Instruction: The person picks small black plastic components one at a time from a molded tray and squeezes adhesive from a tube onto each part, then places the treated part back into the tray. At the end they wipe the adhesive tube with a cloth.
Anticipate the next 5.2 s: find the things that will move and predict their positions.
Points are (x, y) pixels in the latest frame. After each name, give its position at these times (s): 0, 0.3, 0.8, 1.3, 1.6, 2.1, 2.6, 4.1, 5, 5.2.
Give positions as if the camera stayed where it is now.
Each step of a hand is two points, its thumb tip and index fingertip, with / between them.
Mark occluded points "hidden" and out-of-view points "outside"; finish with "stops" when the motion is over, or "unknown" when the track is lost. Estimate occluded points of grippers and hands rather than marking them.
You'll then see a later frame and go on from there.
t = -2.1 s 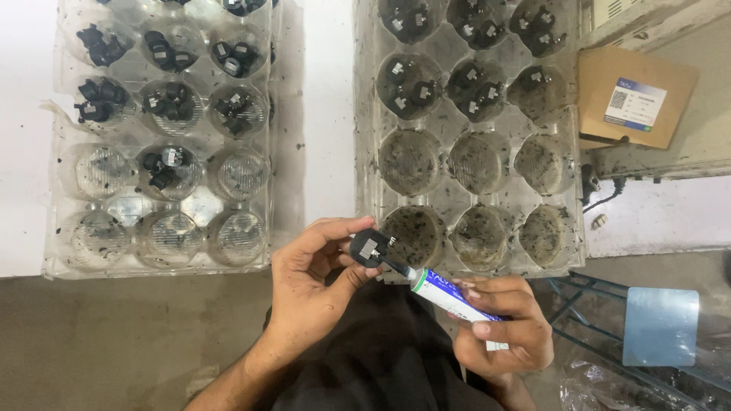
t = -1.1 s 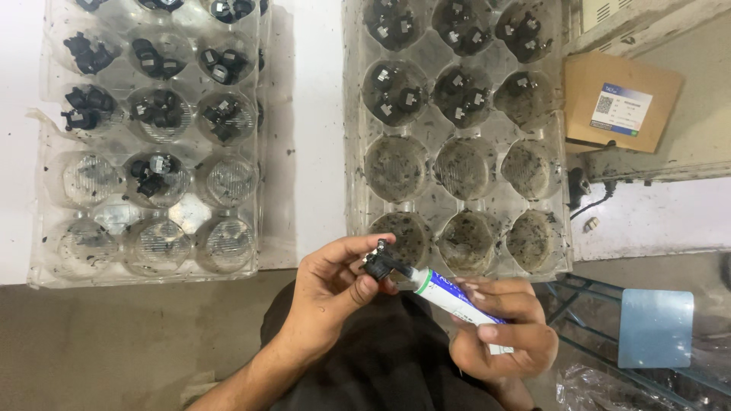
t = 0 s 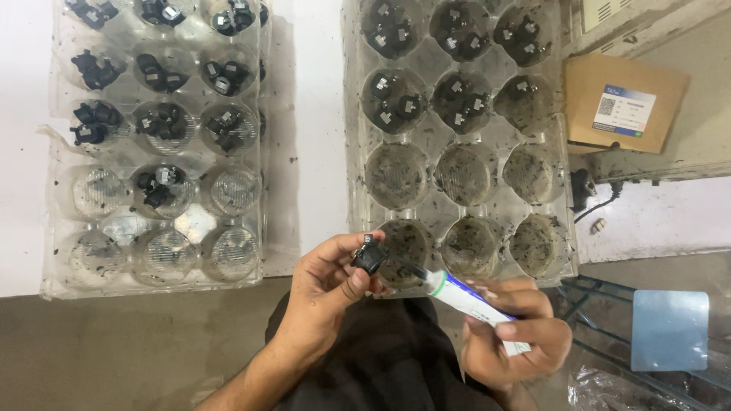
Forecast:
white and blue adhesive tube: (468, 301) (490, 300) (551, 259) (603, 253) (618, 256) (613, 246) (531, 247) (556, 294) (544, 294) (542, 296)
small black plastic component: (369, 256) (371, 248) (438, 231) (477, 128) (490, 123) (511, 116) stops
small black plastic component: (158, 195) (158, 195) (158, 195) (158, 195) (158, 195) (158, 195) hidden (460, 240) stops
left hand: (363, 273)/(372, 239) (377, 264)/(370, 224) (443, 246)/(431, 210) (485, 147)/(464, 127) (496, 130)/(472, 116) (439, 148)/(418, 125) (145, 203)/(125, 196) (457, 251)/(459, 208) (463, 263)/(463, 213) (456, 263)/(458, 214)
right hand: (470, 301)/(512, 316) (495, 306)/(533, 316) (561, 263)/(594, 275) (605, 257)/(641, 266) (622, 262)/(656, 267) (619, 249)/(649, 260) (541, 250)/(576, 260) (555, 294)/(608, 311) (545, 296)/(591, 316) (545, 299)/(591, 318)

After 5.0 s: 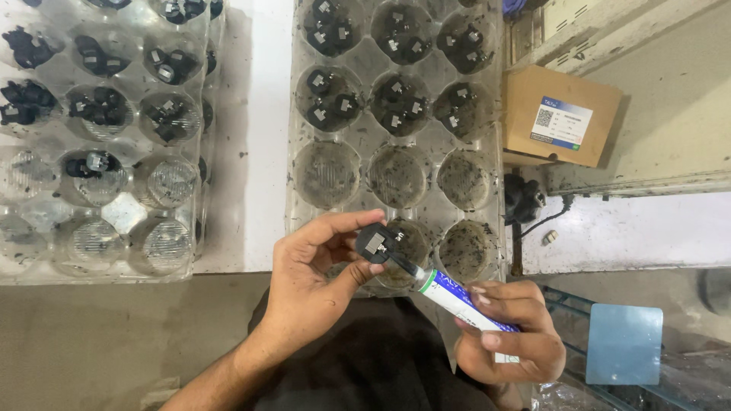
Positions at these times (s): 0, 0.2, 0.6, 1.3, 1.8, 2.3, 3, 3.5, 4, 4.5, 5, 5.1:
white and blue adhesive tube: (457, 300) (454, 302) (468, 300) (458, 307) (514, 317) (574, 335) (529, 273) (461, 271) (405, 237) (436, 304) stops
small black plastic component: (375, 243) (371, 244) (378, 255) (384, 264) (404, 239) (473, 120) stops
small black plastic component: (77, 167) (77, 167) (77, 167) (77, 167) (77, 167) (77, 167) (77, 167) (102, 181) (129, 195) (325, 247) (347, 252) (350, 253)
left hand: (379, 265)/(379, 215) (374, 265)/(375, 215) (382, 278)/(382, 229) (379, 280)/(393, 246) (404, 251)/(407, 212) (462, 133)/(466, 112) (254, 139)/(247, 117) (85, 173)/(82, 149) (159, 196)/(129, 173) (327, 262)/(330, 216) (347, 272)/(353, 221) (351, 274)/(356, 221)
right hand: (459, 302)/(496, 324) (459, 305)/(495, 325) (478, 304)/(515, 328) (462, 303)/(498, 331) (518, 324)/(556, 346) (586, 344)/(608, 371) (538, 280)/(562, 295) (469, 271)/(501, 281) (421, 242)/(432, 228) (445, 297)/(482, 322) stops

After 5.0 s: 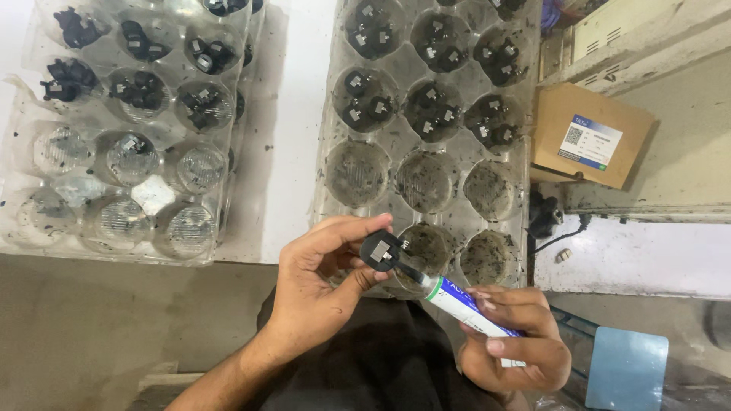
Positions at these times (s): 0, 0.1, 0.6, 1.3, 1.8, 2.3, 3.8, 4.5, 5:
white and blue adhesive tube: (461, 307) (463, 307) (465, 312) (472, 317) (471, 310) (544, 283) (490, 250) (465, 300) (460, 298)
small black plastic component: (380, 251) (384, 253) (380, 254) (398, 278) (392, 272) (346, 168) (348, 158) stops
small black plastic component: (134, 144) (134, 144) (134, 144) (134, 144) (134, 144) (134, 144) (188, 161) (375, 238) (378, 242)
left hand: (375, 271)/(388, 221) (379, 273)/(391, 222) (379, 275)/(387, 224) (397, 296)/(406, 253) (388, 289)/(404, 251) (344, 182)/(351, 150) (197, 156)/(187, 137) (370, 256)/(378, 210) (372, 261)/(383, 216)
right hand: (463, 305)/(502, 331) (465, 307)/(503, 331) (466, 315)/(501, 334) (480, 318)/(514, 341) (472, 310)/(505, 334) (548, 284)/(578, 315) (495, 258)/(518, 259) (459, 297)/(498, 321) (460, 296)/(492, 321)

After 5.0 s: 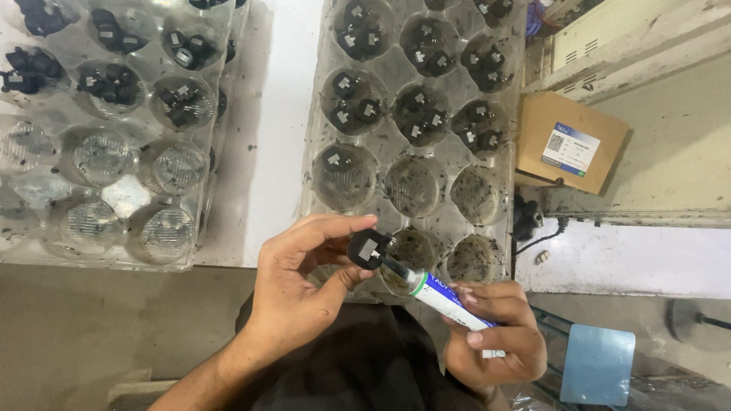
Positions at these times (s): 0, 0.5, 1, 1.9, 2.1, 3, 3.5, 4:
white and blue adhesive tube: (448, 304) (452, 308) (453, 306) (455, 306) (454, 306) (482, 293) (466, 287) (466, 299)
small black plastic component: (368, 249) (369, 252) (367, 251) (381, 264) (380, 266) (330, 195) stops
left hand: (360, 267)/(373, 222) (366, 272)/(375, 225) (374, 276)/(376, 226) (377, 281)/(390, 246) (375, 281)/(388, 247) (343, 205)/(318, 190) (185, 122)/(170, 103) (184, 113)/(159, 91)
right hand: (448, 302)/(479, 327) (452, 305)/(483, 332) (452, 303)/(485, 330) (454, 305)/(483, 332) (454, 307)/(484, 332) (479, 298)/(515, 325) (463, 287)/(496, 315) (465, 303)/(495, 331)

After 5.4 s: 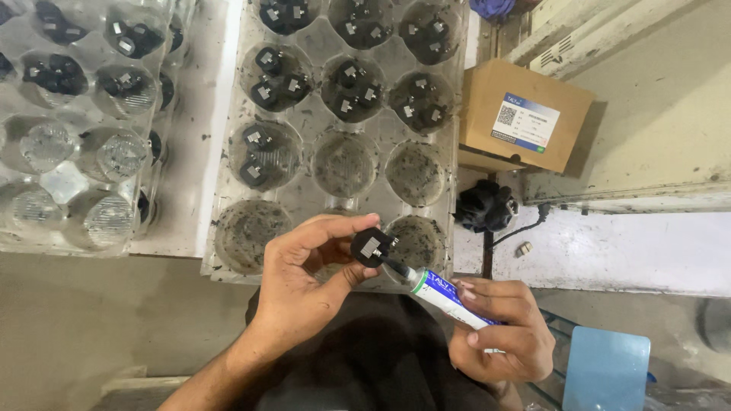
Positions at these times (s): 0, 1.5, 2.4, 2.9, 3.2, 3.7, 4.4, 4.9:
white and blue adhesive tube: (449, 301) (477, 289) (506, 273) (490, 269) (471, 268) (397, 272) (333, 274) (268, 298)
small black plastic component: (371, 247) (406, 254) (252, 132) (280, 158) stops
small black plastic component: hidden hidden hidden hidden hidden (121, 86) (149, 140) (175, 228)
left hand: (366, 266)/(375, 222) (398, 272)/(408, 238) (263, 147)/(242, 116) (285, 168)/(280, 145) (266, 164)/(256, 134) (126, 95)/(117, 71) (157, 162)/(152, 127) (181, 244)/(177, 197)
right hand: (462, 302)/(478, 325) (486, 295)/(508, 315) (503, 273)/(537, 301) (486, 272)/(520, 298) (462, 269)/(494, 297) (391, 279)/(422, 307) (321, 287)/(363, 306) (267, 297)/(289, 330)

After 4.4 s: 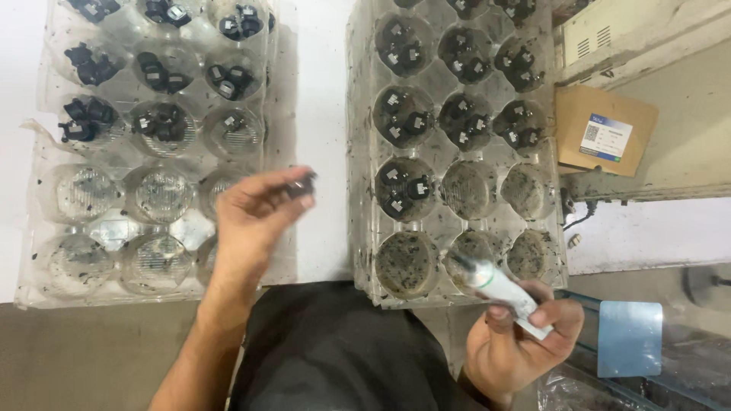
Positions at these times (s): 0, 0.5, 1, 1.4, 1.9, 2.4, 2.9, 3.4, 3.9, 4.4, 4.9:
white and blue adhesive tube: (503, 291) (453, 319) (444, 322) (446, 321) (447, 313) (442, 305) (446, 297) (451, 296) (452, 293) (473, 293) (579, 304)
small black plastic component: (300, 185) (371, 267) (369, 269) (371, 267) (368, 259) (373, 258) (368, 255) (375, 259) (380, 259) (406, 254) (465, 178)
left hand: (309, 204)/(302, 172) (373, 280)/(375, 240) (360, 286)/(376, 242) (365, 286)/(378, 242) (368, 281)/(375, 235) (378, 278)/(380, 234) (375, 275)/(373, 230) (378, 276)/(387, 238) (378, 275)/(391, 244) (396, 268)/(411, 242) (444, 188)/(455, 166)
right hand: (501, 304)/(537, 316) (448, 318)/(489, 345) (449, 315)/(471, 345) (458, 326)/(476, 347) (460, 318)/(476, 340) (449, 301)/(473, 334) (443, 290)/(476, 321) (451, 287)/(480, 322) (450, 284)/(478, 320) (479, 284)/(505, 321) (573, 300)/(598, 334)

